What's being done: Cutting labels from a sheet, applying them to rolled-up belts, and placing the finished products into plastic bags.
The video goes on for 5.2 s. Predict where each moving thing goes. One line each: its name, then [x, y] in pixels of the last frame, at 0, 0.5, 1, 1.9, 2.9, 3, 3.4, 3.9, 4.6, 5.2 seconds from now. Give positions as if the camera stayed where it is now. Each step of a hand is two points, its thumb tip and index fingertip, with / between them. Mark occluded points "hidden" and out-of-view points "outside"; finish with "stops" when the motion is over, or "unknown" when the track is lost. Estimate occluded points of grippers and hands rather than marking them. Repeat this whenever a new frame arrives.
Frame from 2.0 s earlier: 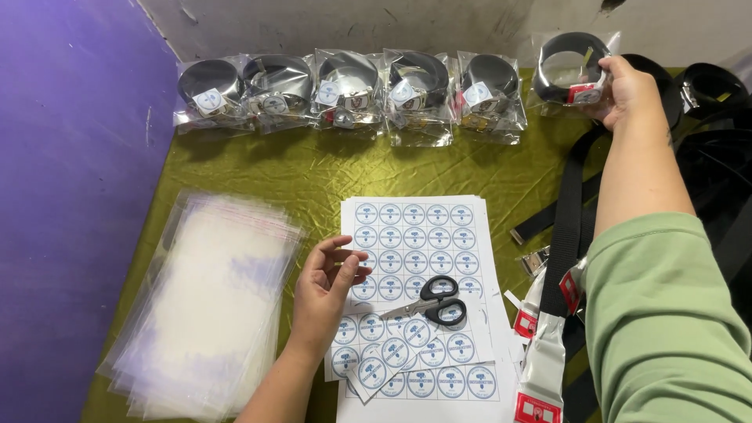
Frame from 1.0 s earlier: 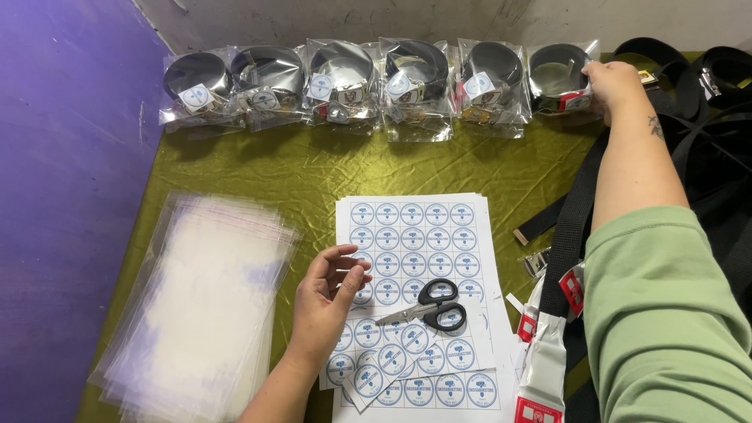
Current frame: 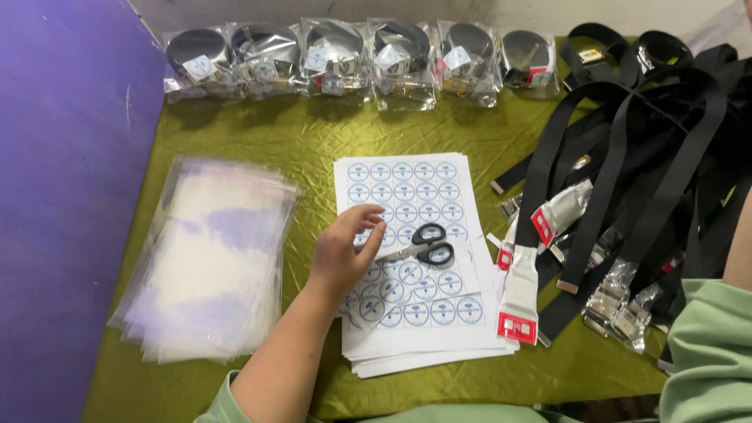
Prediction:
black webbing belt with silver emblem buckle: [617, 147] [619, 164] [630, 123] [514, 133] [502, 222] [500, 223] [481, 216] [468, 224] [444, 217] [455, 223]
left hand: [386, 228]/[383, 212] [385, 224]/[390, 212] [426, 233]/[424, 198] [440, 223]/[436, 217] [438, 218]/[426, 238] [438, 212]/[424, 233] [388, 199]/[384, 220] [386, 228]/[396, 210] [370, 226]/[367, 219] [436, 224]/[426, 223]

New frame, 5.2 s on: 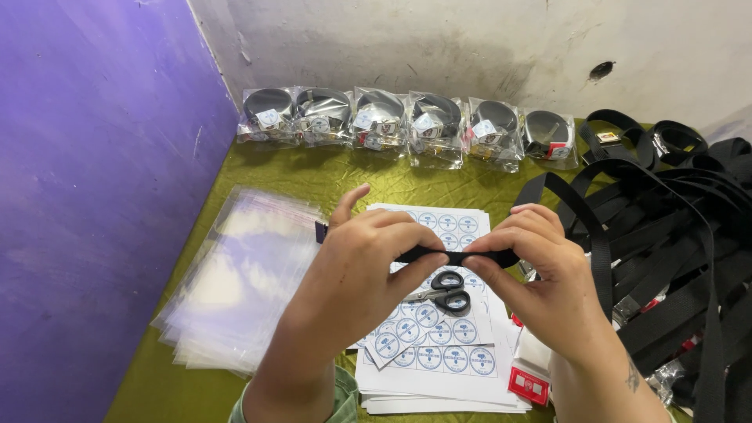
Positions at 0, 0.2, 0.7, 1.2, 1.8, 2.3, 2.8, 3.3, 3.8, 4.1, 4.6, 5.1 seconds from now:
black webbing belt with silver emblem buckle: [458, 257] [459, 259] [433, 260] [448, 261] [445, 264] [438, 254] [448, 258] [444, 247] [446, 232] [456, 247] [443, 251] [436, 247]
left hand: [444, 259]/[436, 258] [451, 259]/[443, 263] [384, 255]/[379, 260] [422, 256]/[413, 259] [427, 253]/[418, 260] [396, 244]/[396, 247] [435, 250]/[432, 250] [406, 247]/[403, 247] [395, 238]/[395, 235] [443, 252]/[440, 247] [409, 247]/[405, 250] [386, 242]/[384, 242]
right hand: [465, 261]/[472, 255] [455, 265]/[463, 258] [473, 263]/[477, 252] [480, 259]/[485, 249] [462, 270]/[464, 256] [484, 257]/[486, 243] [461, 261]/[465, 250] [480, 249]/[481, 237] [505, 236]/[506, 227] [471, 257]/[474, 244] [478, 256]/[478, 241] [490, 252]/[489, 236]

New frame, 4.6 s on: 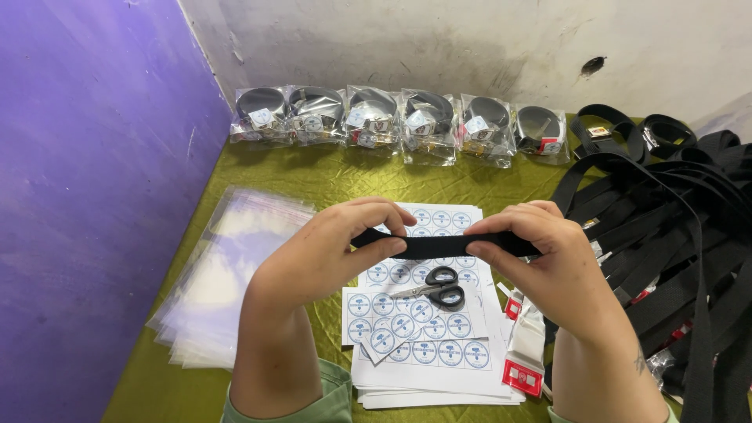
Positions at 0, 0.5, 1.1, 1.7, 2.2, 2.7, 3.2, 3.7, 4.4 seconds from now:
black webbing belt with silver emblem buckle: [435, 247] [428, 243] [442, 255] [418, 245] [440, 252] [420, 243] [422, 246] [414, 248] [415, 248]
left hand: [401, 243]/[397, 246] [379, 239]/[377, 239] [429, 254]/[427, 253] [362, 240]/[367, 239] [424, 246]/[421, 248] [371, 238]/[367, 240] [412, 241]/[407, 239] [401, 247]/[388, 254] [439, 250]/[432, 254]
right hand: [470, 251]/[469, 237] [482, 247]/[480, 231] [459, 265]/[458, 247] [479, 254]/[475, 237] [462, 260]/[461, 241] [479, 255]/[478, 233] [468, 257]/[467, 235] [467, 258]/[465, 236] [455, 263]/[451, 242]

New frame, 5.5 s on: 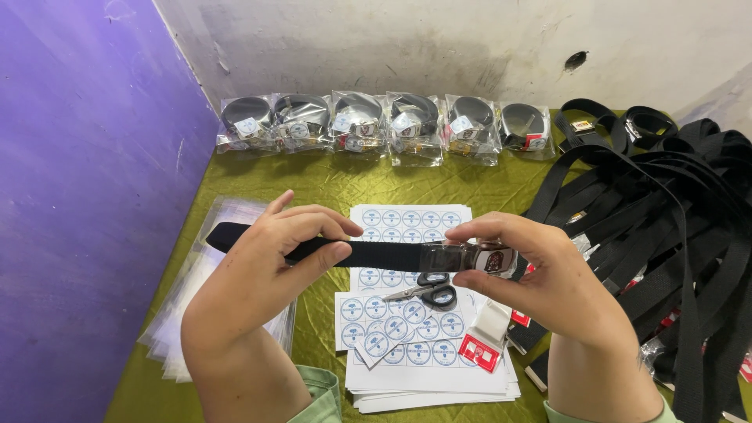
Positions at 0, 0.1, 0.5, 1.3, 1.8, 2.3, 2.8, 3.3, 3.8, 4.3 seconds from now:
black webbing belt with silver emblem buckle: [376, 255] [373, 253] [360, 245] [351, 243] [351, 242] [348, 241] [348, 240] [348, 241] [351, 239] [363, 243]
left hand: [348, 250]/[347, 254] [340, 247]/[340, 252] [326, 239]/[329, 245] [318, 234]/[314, 248] [316, 232]/[320, 243] [313, 227]/[311, 245] [312, 226]/[310, 245] [313, 227]/[308, 246] [322, 232]/[308, 244] [331, 241]/[331, 256]
right hand: [457, 280]/[449, 239] [462, 276]/[455, 236] [471, 267]/[461, 233] [480, 259]/[460, 224] [476, 259]/[457, 227] [474, 260]/[454, 228] [472, 260]/[456, 242] [479, 256]/[457, 230] [484, 230]/[470, 216] [491, 222]/[485, 236]

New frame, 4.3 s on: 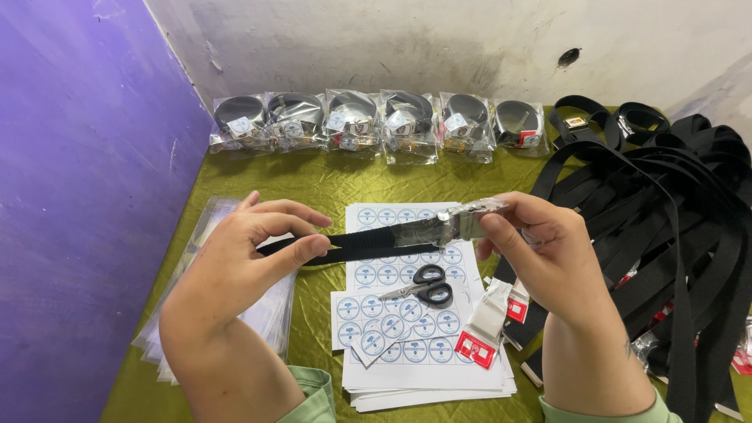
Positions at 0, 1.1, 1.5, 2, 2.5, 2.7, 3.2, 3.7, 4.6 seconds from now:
black webbing belt with silver emblem buckle: [358, 242] [359, 243] [360, 242] [353, 210] [382, 196] [410, 218] [399, 266] [370, 231] [346, 254]
left hand: [325, 240]/[326, 255] [328, 241]/[331, 279] [327, 243]/[321, 287] [331, 219]/[329, 254] [366, 216]/[368, 225] [401, 233]/[412, 227] [429, 249]/[412, 262] [358, 239]/[365, 221] [352, 270]/[358, 265]
right hand: [486, 219]/[480, 233] [489, 209]/[474, 223] [488, 208]/[474, 220] [468, 219]/[464, 205] [447, 230]/[452, 222] [433, 244]/[444, 245] [449, 242]/[419, 217] [421, 263]/[409, 232] [395, 261]/[397, 261]

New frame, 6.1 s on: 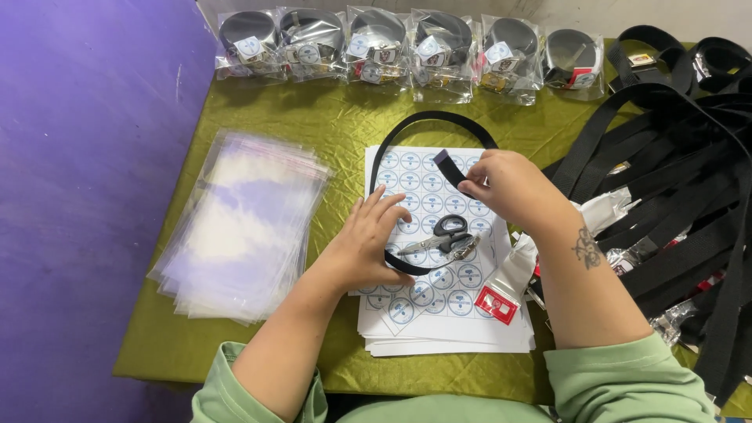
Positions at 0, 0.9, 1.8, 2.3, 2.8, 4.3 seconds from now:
black webbing belt with silver emblem buckle: [423, 176] [430, 188] [427, 185] [428, 187] [429, 190] [422, 192]
left hand: [410, 285]/[408, 226] [424, 254]/[426, 248] [419, 238]/[420, 234] [413, 230]/[413, 227] stops
right hand: [468, 188]/[468, 183] [471, 184]/[468, 170] [462, 185]/[455, 180] [459, 189]/[462, 185] [470, 178]/[464, 178] [442, 193]/[439, 175]

